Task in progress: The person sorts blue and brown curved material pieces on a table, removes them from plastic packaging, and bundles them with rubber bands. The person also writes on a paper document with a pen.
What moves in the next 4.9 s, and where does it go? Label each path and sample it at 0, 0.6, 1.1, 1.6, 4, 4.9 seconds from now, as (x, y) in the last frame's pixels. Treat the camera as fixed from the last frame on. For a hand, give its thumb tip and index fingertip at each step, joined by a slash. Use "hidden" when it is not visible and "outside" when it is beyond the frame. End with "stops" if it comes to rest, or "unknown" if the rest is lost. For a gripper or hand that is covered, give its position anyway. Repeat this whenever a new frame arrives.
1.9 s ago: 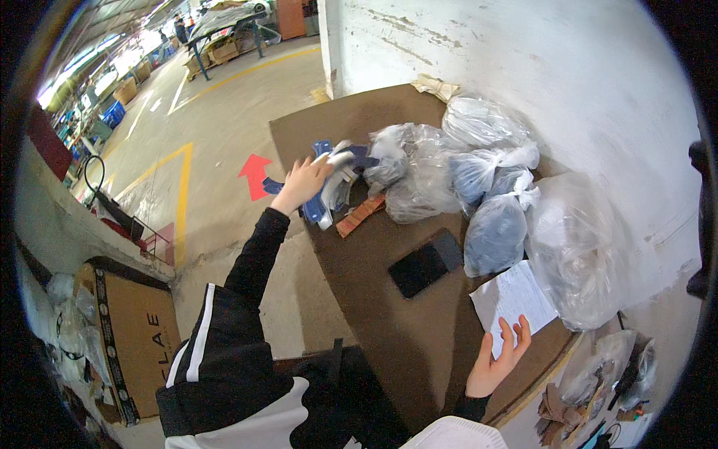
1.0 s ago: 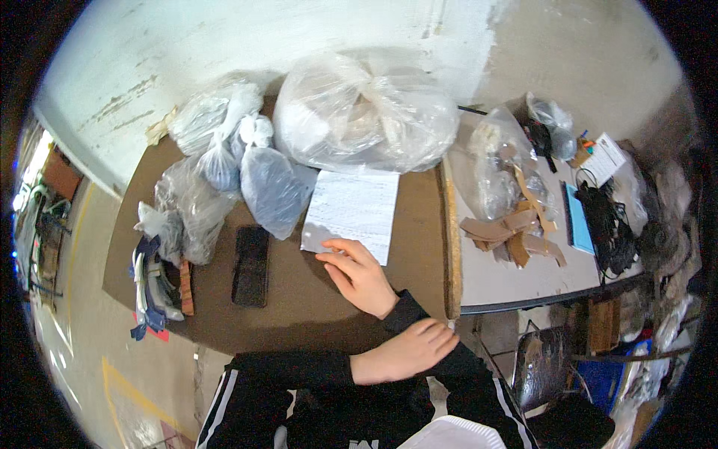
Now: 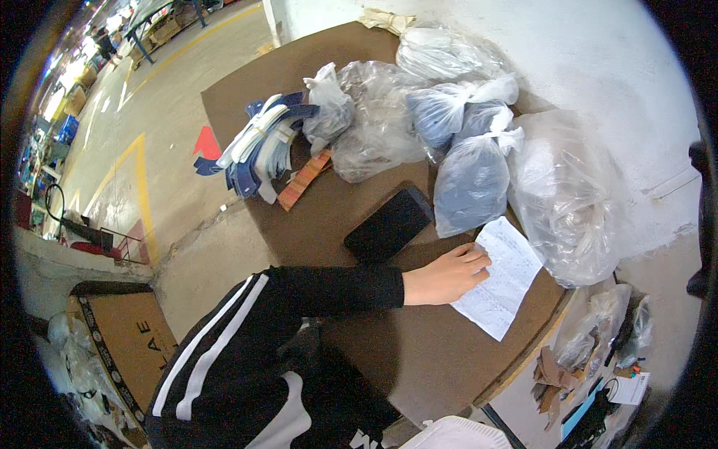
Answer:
white handwritten paper sheet: (499, 278) (484, 268) (469, 253) (469, 253) (463, 251) (430, 250)
left hand: (469, 286)/(485, 273) (467, 287)/(485, 272) (306, 332)/(307, 316) (266, 330)/(274, 320) (461, 325)/(478, 317) (443, 332)/(449, 316)
right hand: (409, 384)/(431, 376) (365, 419)/(378, 412) (346, 426)/(347, 424) (333, 427)/(335, 423) unknown

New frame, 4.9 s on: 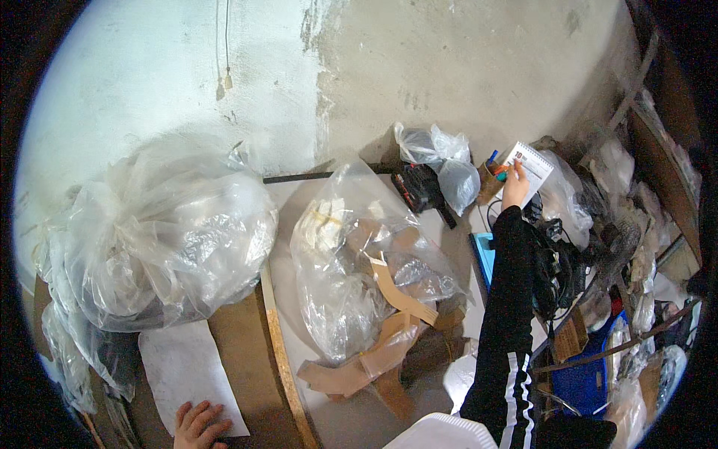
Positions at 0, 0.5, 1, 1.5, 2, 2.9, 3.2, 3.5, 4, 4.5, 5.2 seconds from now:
white handwritten paper sheet: (191, 379) (207, 363) (208, 370) (211, 381) (207, 385) (204, 385) (207, 386) (206, 387) (194, 377) stops
red pen: (501, 169) (457, 227) outside (206, 334) (224, 341) (223, 343) (226, 337) (224, 339) stops
left hand: (230, 446)/(227, 427) (244, 437)/(237, 411) (236, 428)/(230, 407) (229, 427)/(224, 409) (227, 427)/(223, 410) (228, 427)/(223, 409) (231, 428)/(225, 408) (232, 428)/(228, 408) (215, 417)/(211, 392) stops
right hand: (512, 165)/(513, 161) (610, 183)/(571, 184) outside/(137, 378) (195, 312)/(190, 331) (193, 344)/(212, 349) (199, 344)/(211, 350) (200, 342)/(213, 347) (194, 340)/(208, 345) (190, 345)/(208, 353) (196, 344)/(212, 348) (195, 344)/(212, 349)

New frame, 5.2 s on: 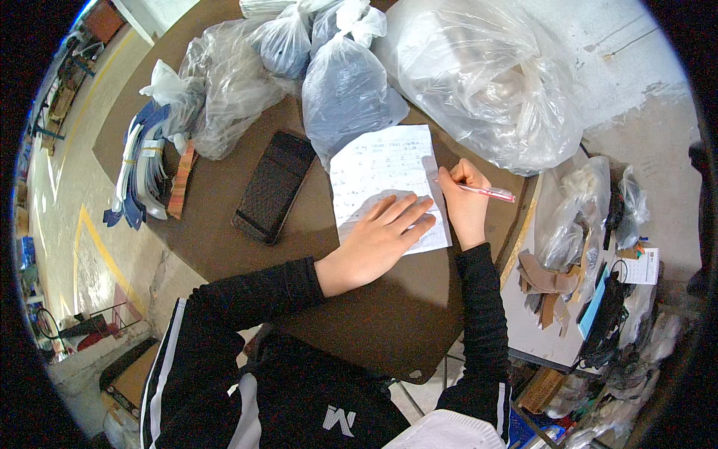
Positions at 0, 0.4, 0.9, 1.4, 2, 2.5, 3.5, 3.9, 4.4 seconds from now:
white handwritten paper sheet: (389, 189) (390, 189) (388, 186) (388, 187) (388, 187) (387, 186) (388, 191) (357, 224) (357, 224)
red pen: (478, 191) (478, 191) (479, 188) (479, 189) (480, 192) (483, 190) (484, 192) (517, 191) (473, 165)
left hand: (411, 240)/(429, 218) (409, 239)/(429, 218) (411, 249)/(432, 232) (411, 250)/(432, 233) (410, 250)/(434, 231) (411, 249)/(433, 230) (410, 256)/(433, 232) (416, 231)/(437, 202) (311, 91)/(308, 88)
right hand: (443, 169)/(459, 185) (443, 170)/(460, 185) (443, 169)/(459, 185) (445, 170)/(459, 186) (440, 177)/(458, 191) (441, 182)/(461, 192) (443, 187)/(462, 196) (475, 166)/(482, 185) (473, 170)/(479, 160)

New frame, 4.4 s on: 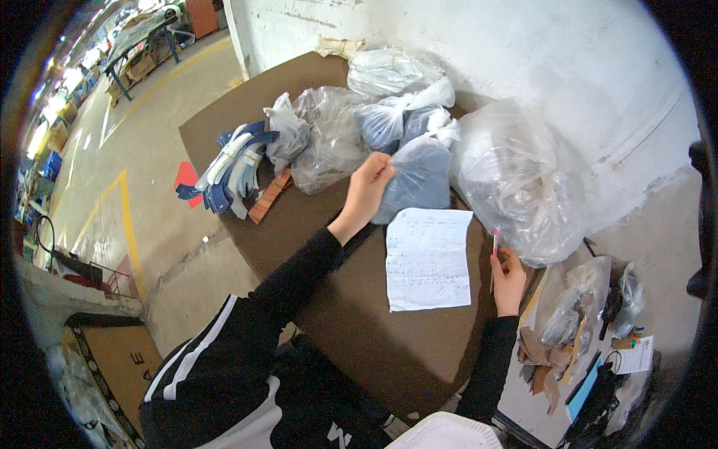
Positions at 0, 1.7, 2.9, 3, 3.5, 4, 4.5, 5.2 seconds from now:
red pen: (495, 254) (468, 242) (477, 250) (482, 251) (484, 253) (489, 253) (489, 256) (493, 265)
knotted plastic bags of blue pieces: (413, 157) (179, 94) (221, 127) stops
crumpled clear bag of pale pieces: (331, 137) (331, 137) (348, 122) (382, 96) (464, 90) (471, 95) stops
small plastic bag of dark pieces: (286, 132) (286, 132) (286, 132) (286, 132) (286, 132) (286, 132) (327, 80) (320, 133)
left hand: (393, 169)/(392, 165) (186, 80)/(184, 77) (346, 127)/(354, 116) (390, 75)/(394, 67) (446, 128)/(450, 117) (341, 135)/(359, 106) (311, 75)/(323, 72) (429, 293)/(440, 286)
right hand: (495, 257)/(501, 250) (464, 246)/(468, 243) (476, 256)/(483, 247) (480, 260)/(487, 252) (481, 262)/(487, 255) (486, 263)/(493, 256) (486, 265)/(493, 255) (574, 293)/(591, 293)

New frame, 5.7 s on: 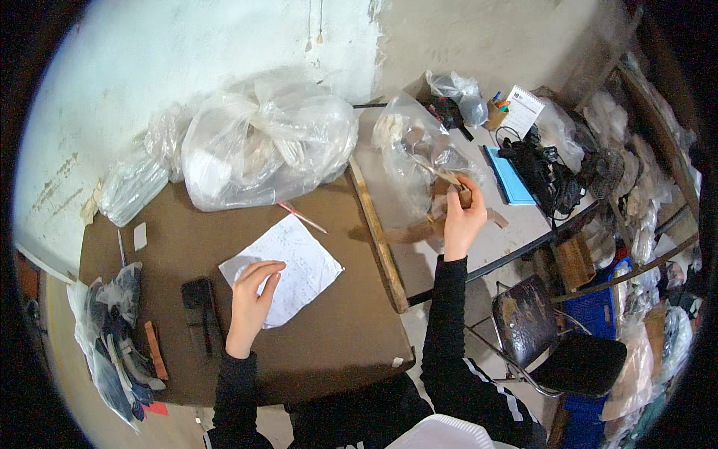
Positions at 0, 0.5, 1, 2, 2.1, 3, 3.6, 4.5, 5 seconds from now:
bunch of brown curved pieces: (447, 202) (274, 274) (253, 271) (221, 299) stops
banded bundle of brown curved strips: (451, 227) (451, 227) (455, 197) (229, 288) stops
banded bundle of wide brown strips: hidden hidden hidden (445, 196) (333, 267) (249, 286) stops
bunch of brown curved bundles: hidden hidden hidden hidden hidden (444, 159) (488, 185) (356, 227) (359, 214)
tan Y-shaped bundle with white tips: hidden hidden hidden hidden hidden hidden hidden (277, 266) (203, 279)
open clear plastic bag: (417, 152) (417, 152) (417, 152) (417, 152) (417, 152) (423, 159) (435, 166) (419, 168) (405, 170)
left hand: (276, 275)/(281, 268) (281, 281)/(290, 264) (204, 256)/(253, 244) (170, 255)/(166, 242) (162, 256)/(162, 241) (183, 263)/(183, 253) (181, 263)/(182, 253) (278, 283)/(286, 250) (187, 263)/(188, 237)
right hand: (455, 194)/(460, 181) (324, 225)/(334, 192) (453, 203)/(464, 186) (436, 231)/(465, 190) (334, 314)/(319, 254) (423, 168)/(437, 124) (463, 164)/(462, 140) (345, 269)/(346, 191) (367, 227)/(366, 184)

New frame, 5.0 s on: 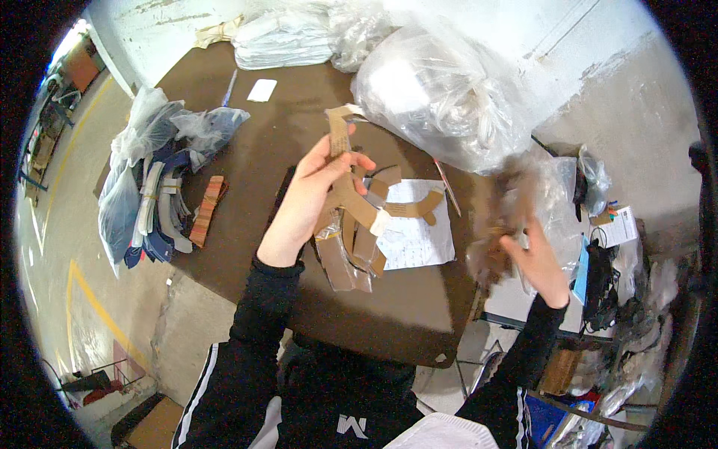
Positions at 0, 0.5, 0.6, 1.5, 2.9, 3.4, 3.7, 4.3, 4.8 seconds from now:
bunch of brown curved bundles: (501, 222) (460, 222) (460, 222) (460, 222) (460, 222) (460, 222) (460, 222) (454, 229) (464, 212)
tan Y-shaped bundle with white tips: (348, 180) (432, 274) (480, 263) hidden hidden hidden hidden hidden hidden
open clear plastic bag: (555, 213) (555, 213) (555, 213) (547, 228) (550, 221) stops
banded bundle of white pieces: hidden hidden hidden hidden hidden (585, 316) (446, 276) (398, 183) (339, 158)
left hand: (348, 153)/(358, 129) (405, 248)/(416, 245) (392, 207)/(404, 203) (333, 149)/(342, 145) (274, 131)/(280, 122) (405, 184)/(418, 184) (440, 233)/(457, 209) (368, 168)/(395, 169) (338, 152)/(338, 144)
right hand: (508, 238)/(524, 206) (467, 268)/(458, 243) (520, 278)/(521, 249) (548, 284)/(549, 276) (578, 228)/(574, 215) (587, 307)/(598, 295) (517, 292)/(542, 244) (430, 240)/(426, 195) (476, 190)/(476, 169)

